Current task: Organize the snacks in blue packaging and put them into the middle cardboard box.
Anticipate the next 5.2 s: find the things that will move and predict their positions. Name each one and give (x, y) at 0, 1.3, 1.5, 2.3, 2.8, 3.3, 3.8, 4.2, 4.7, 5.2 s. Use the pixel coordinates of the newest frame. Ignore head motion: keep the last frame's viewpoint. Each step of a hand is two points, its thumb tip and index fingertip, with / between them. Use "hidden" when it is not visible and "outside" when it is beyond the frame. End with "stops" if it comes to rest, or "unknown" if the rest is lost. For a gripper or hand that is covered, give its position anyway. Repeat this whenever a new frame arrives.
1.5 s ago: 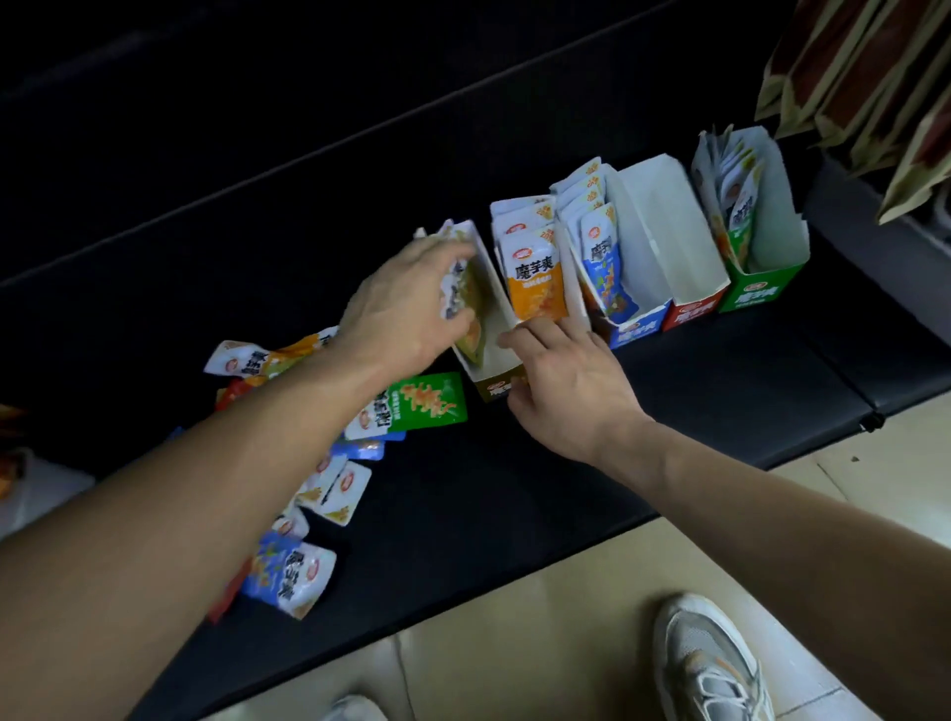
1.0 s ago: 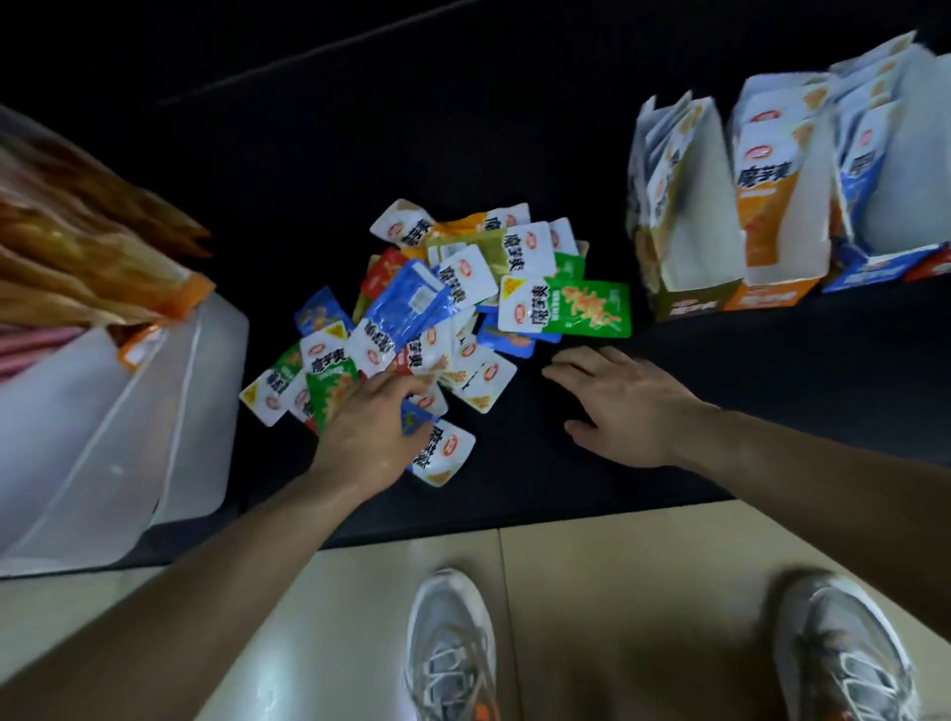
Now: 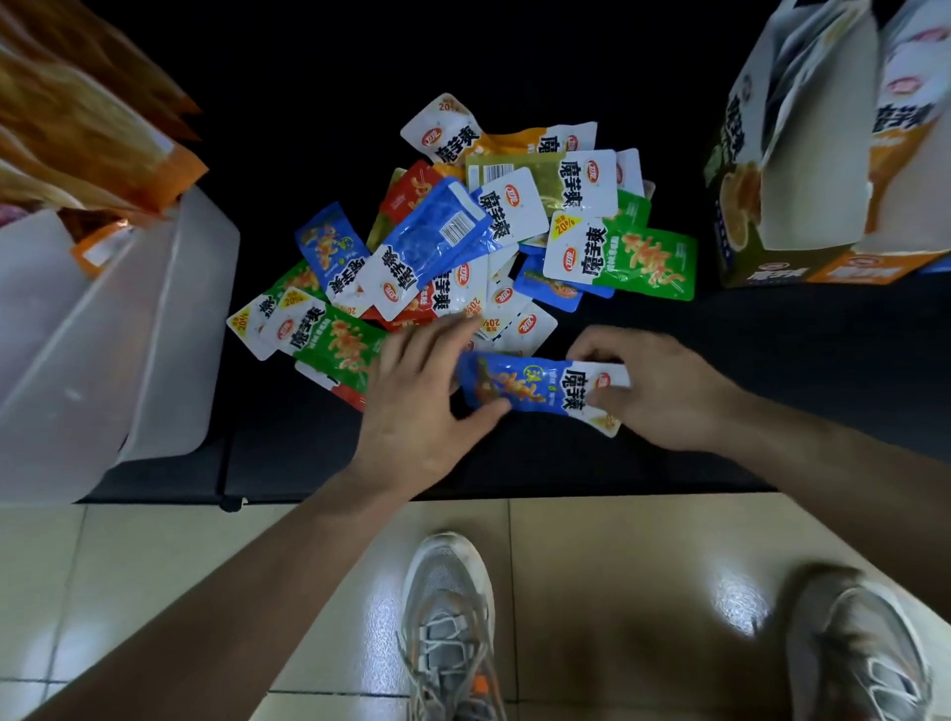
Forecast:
blue snack packet: (542, 387) (476, 351) (468, 355) (502, 384) (509, 377) (462, 405) (481, 426) hidden hidden hidden
blue snack packet: hidden (594, 282) (615, 329) (626, 388) (601, 342) (472, 354) (497, 371) (499, 387) hidden hidden
blue snack packet: (547, 287) (547, 287) (547, 287) (547, 287) (547, 287) (568, 288) (603, 331) (554, 374) (393, 330) (464, 360)
blue snack packet: (426, 250) (426, 250) (426, 250) (426, 250) (426, 250) (426, 250) (426, 250) (426, 250) (426, 250) (549, 325)
green snack packet: (620, 256) (693, 308) (706, 323) (736, 347) stops
left hand: (502, 399)/(475, 322) (487, 355)/(481, 337) (479, 355)/(473, 343) (508, 382)/(494, 360) (513, 357)/(507, 346) (470, 354)/(452, 327) (498, 369)/(481, 340) (512, 357)/(504, 339) (405, 322)/(376, 302) (474, 352)/(452, 320)
right hand: (585, 389)/(572, 373) (590, 382)/(588, 308) (608, 418)/(598, 356) (599, 412)/(647, 336) (610, 336)/(607, 318) (577, 363)/(574, 305) (592, 373)/(637, 332) (566, 380)/(579, 395) (491, 300)/(482, 210) (568, 363)/(607, 285)

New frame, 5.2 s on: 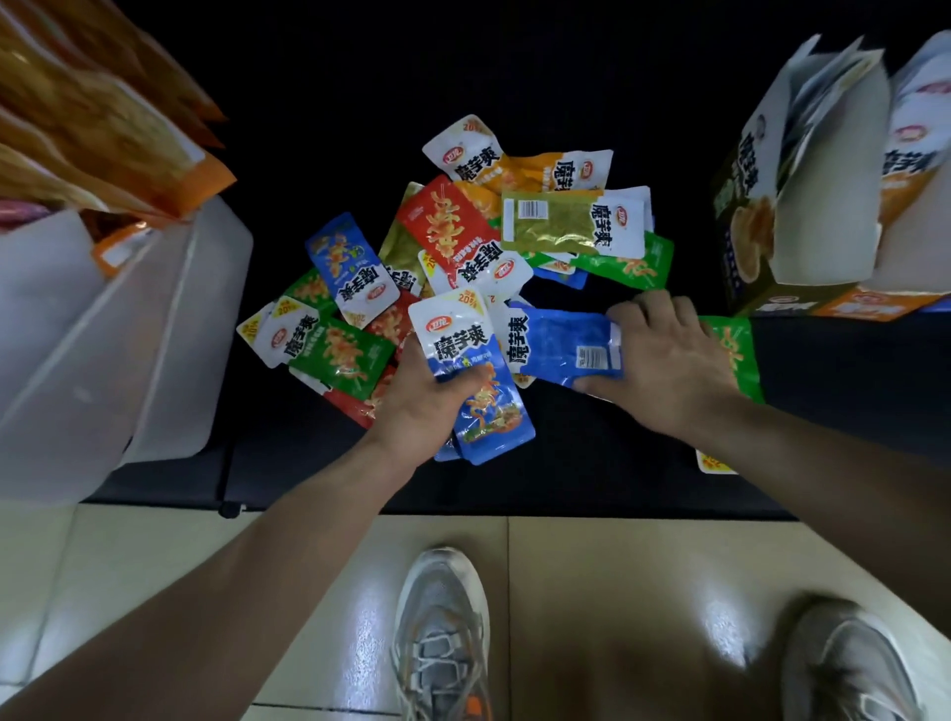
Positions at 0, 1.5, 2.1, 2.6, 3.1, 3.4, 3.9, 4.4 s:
blue snack packet: (471, 375) (506, 382) hidden hidden hidden hidden hidden hidden
blue snack packet: (557, 345) (567, 355) (481, 376) (490, 382) (520, 383) hidden hidden hidden
blue snack packet: hidden hidden (611, 372) (596, 379) (590, 426) (568, 424) (471, 359) (497, 369)
blue snack packet: (560, 275) (560, 275) (560, 275) (560, 275) (560, 275) (560, 275) (560, 275) (604, 375)
green snack packet: (623, 265) (623, 265) (623, 265) (623, 265) (623, 265) (623, 265) (623, 265) (712, 297)
olive-yellow snack packet: (572, 223) (572, 223) (572, 223) (572, 223) (572, 223) (572, 223) (572, 223) (636, 297)
left hand: (483, 369)/(461, 335) (522, 358)/(505, 330) (494, 362)/(477, 337) (503, 368)/(490, 339) (536, 387)/(531, 361) (586, 419)/(584, 396) (488, 358)/(477, 341) (514, 372)/(505, 346)
right hand: (574, 383)/(616, 308) (584, 379)/(585, 381) (616, 396)/(648, 351) (606, 406)/(631, 347) (613, 407)/(599, 377) (557, 374)/(583, 304) (562, 372)/(572, 297) (611, 401)/(609, 357)

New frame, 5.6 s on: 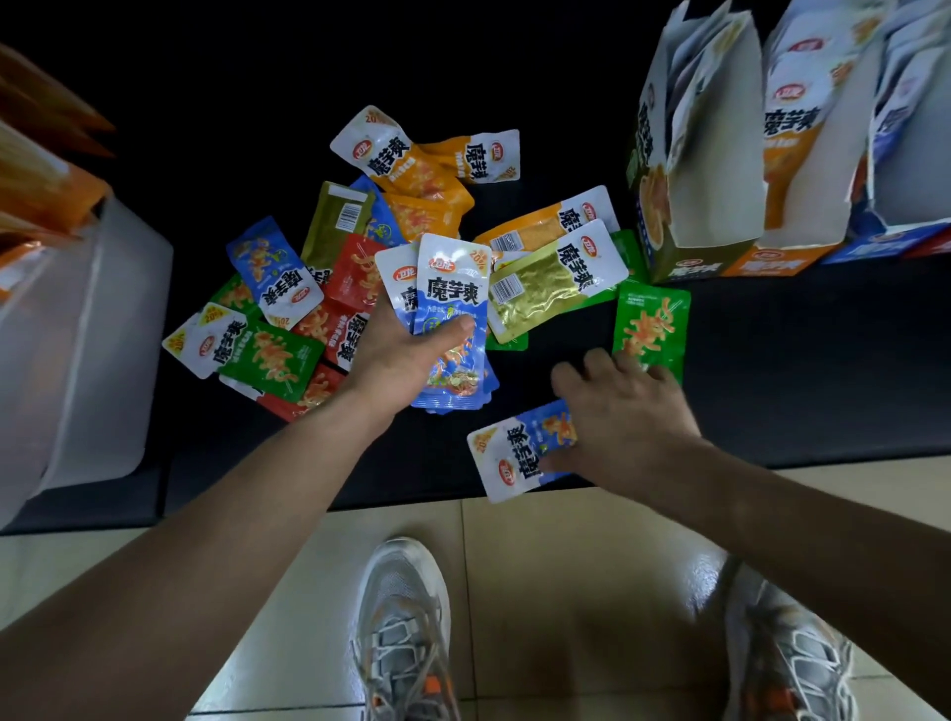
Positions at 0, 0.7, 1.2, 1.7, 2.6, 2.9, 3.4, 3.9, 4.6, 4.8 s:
blue snack packet: (450, 315) (475, 335) hidden hidden hidden hidden hidden hidden hidden hidden
blue snack packet: (535, 446) (532, 349) (570, 337) (560, 342) (578, 326) (548, 335) (567, 331) (921, 93) outside (931, 154)
left hand: (469, 319)/(447, 289) (511, 334)/(501, 309) (507, 354)/(486, 313) (495, 361)/(487, 312) (487, 344)/(470, 312) (519, 319)/(496, 308) (581, 350)/(572, 316) outside/(886, 86) outside/(936, 60) outside
right hand: (534, 463)/(559, 380) (518, 371)/(512, 329) (551, 363)/(548, 333) (550, 371)/(536, 338) (561, 352)/(550, 312) (539, 351)/(529, 315) (609, 301)/(584, 293) outside (937, 286)/outside (939, 278)/(946, 208)

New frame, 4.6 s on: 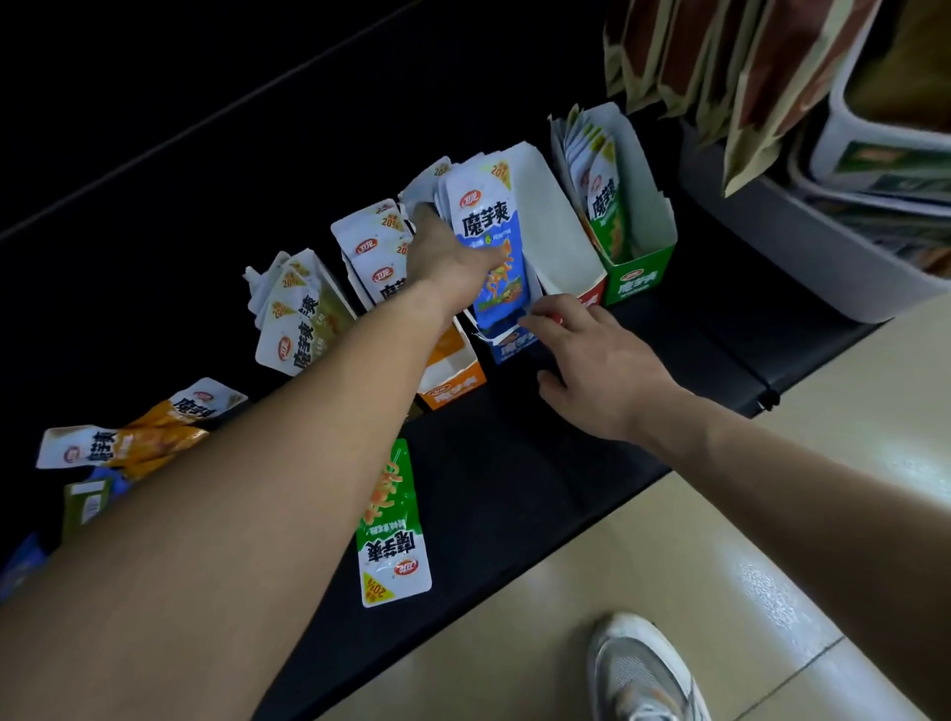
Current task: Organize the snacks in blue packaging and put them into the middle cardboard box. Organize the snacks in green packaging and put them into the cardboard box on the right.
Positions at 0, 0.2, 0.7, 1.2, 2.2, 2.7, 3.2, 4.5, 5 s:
blue snack packet: (489, 245) (495, 277) (494, 282) (494, 282) (494, 282) hidden hidden hidden hidden
green snack packet: (389, 523) (389, 523) (387, 520) (372, 594) (198, 625) (207, 611) hidden hidden hidden
green snack packet: hidden hidden hidden (300, 483) (300, 483) (284, 523) (160, 605) (110, 603) (115, 581)
green snack packet: hidden hidden hidden (256, 553) (256, 553) (256, 553) hidden (256, 579) (249, 580)
olive-yellow snack packet: (277, 489) (277, 489) (277, 489) (277, 489) (306, 587) (302, 623) stops
orange snack packet: hidden hidden hidden (112, 567) (112, 567) (112, 567) (112, 567) (112, 567) (160, 558)
left hand: (503, 247)/(453, 224) (479, 245)/(439, 192) (299, 474)/(298, 422) (250, 662)/(246, 626) (190, 620)/(201, 591) (202, 605)/(195, 585) (197, 590)/(207, 559) (148, 593)/(137, 571) (158, 564)/(147, 547)
right hand: (538, 374)/(523, 312) (533, 369)/(518, 313) (390, 530)/(367, 484) (353, 616)/(367, 535) (343, 558)/(333, 533) (306, 534)/(302, 468) (199, 570)/(234, 568) (253, 577)/(245, 536) (221, 591)/(219, 538)

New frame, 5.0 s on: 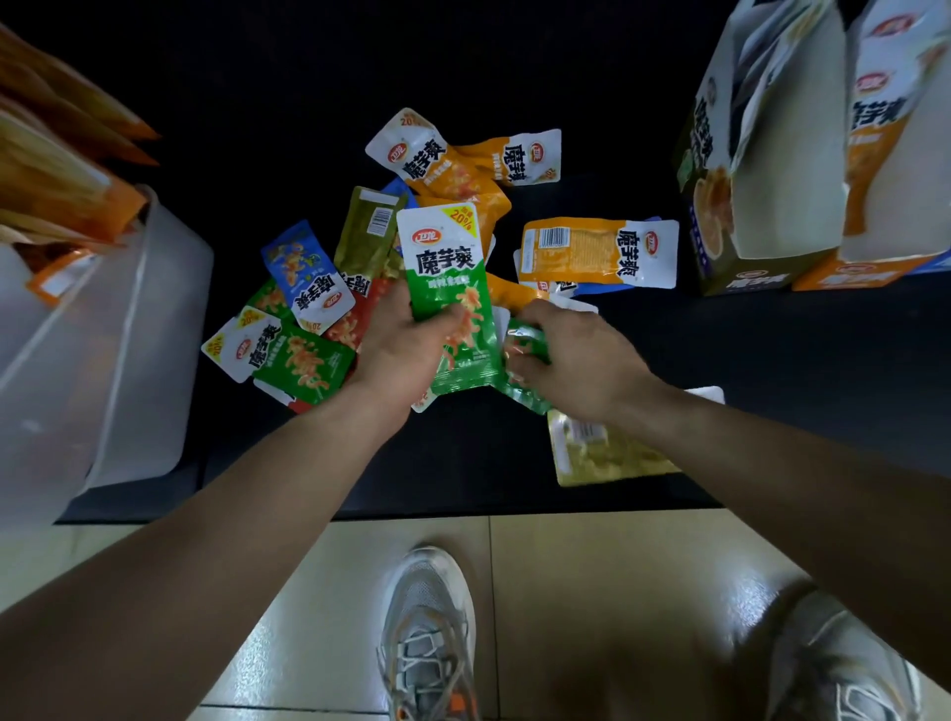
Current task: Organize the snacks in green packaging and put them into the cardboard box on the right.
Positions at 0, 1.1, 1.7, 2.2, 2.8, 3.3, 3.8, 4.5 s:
green snack packet: (523, 364) (286, 376) (286, 401) (312, 430) hidden hidden hidden hidden
green snack packet: (287, 357) hidden (379, 388) (355, 383) (257, 336) (266, 460) (249, 456) (293, 410)
green snack packet: (260, 306) (260, 306) (260, 306) (260, 306) (260, 306) (260, 306) (342, 410) (381, 360)
orange snack packet: (520, 297) (536, 322) stops
left hand: (463, 304)/(455, 282) (288, 381)/(273, 364) (279, 402)/(274, 388) (298, 393)/(310, 383) (249, 338)/(218, 316) (266, 452)/(244, 432) (246, 448)/(238, 432) (289, 400)/(302, 381)
right hand: (508, 361)/(513, 309) (391, 424)/(395, 407) (374, 431)/(409, 351) (339, 394)/(338, 395) (341, 412)/(325, 359) (400, 414)/(384, 369) (328, 426)/(299, 372) (307, 380)/(314, 343)

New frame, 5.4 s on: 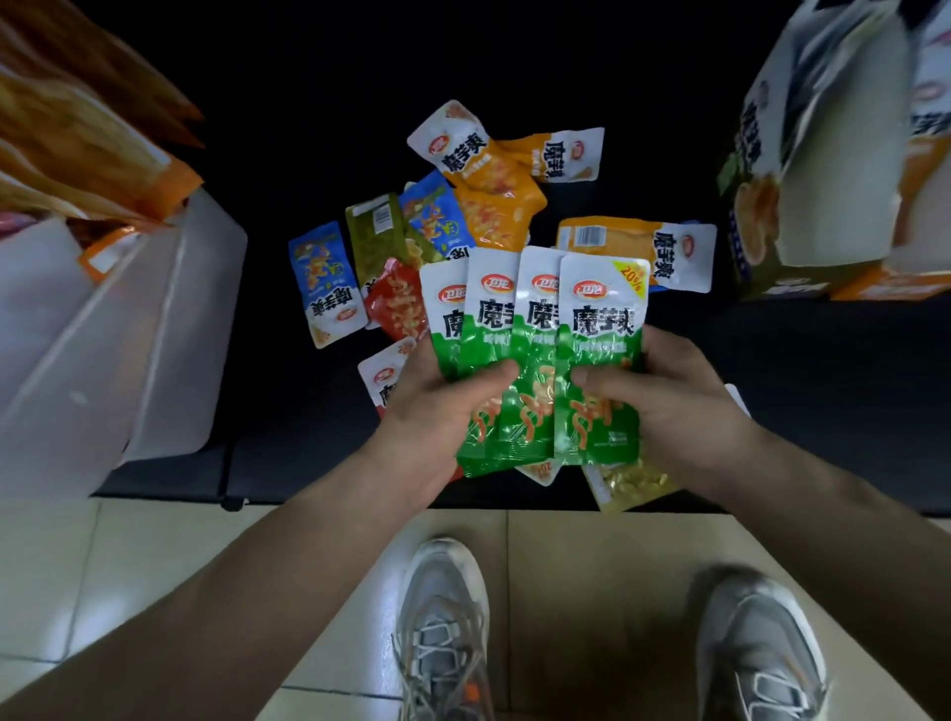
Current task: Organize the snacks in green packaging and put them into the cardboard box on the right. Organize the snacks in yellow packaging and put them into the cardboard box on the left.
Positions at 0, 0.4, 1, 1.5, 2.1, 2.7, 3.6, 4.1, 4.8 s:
green snack packet: (599, 360) (634, 349) (633, 350) (584, 348) outside outside outside outside hidden
olive-yellow snack packet: (639, 479) (639, 479) (639, 479) (639, 479) (639, 479) (639, 479) (639, 479) (654, 420) (476, 396)
left hand: (518, 373)/(500, 326) (551, 371)/(530, 327) (558, 343)/(536, 323) (609, 340)/(585, 312) outside outside (810, 347)/(826, 308) (534, 465)/(537, 441) (477, 381)/(473, 368)
right hand: (575, 379)/(569, 348) (610, 365)/(608, 317) (610, 370)/(607, 317) (612, 358)/(585, 295) outside outside (928, 345)/(893, 320) (688, 450)/(689, 408) (520, 369)/(490, 307)

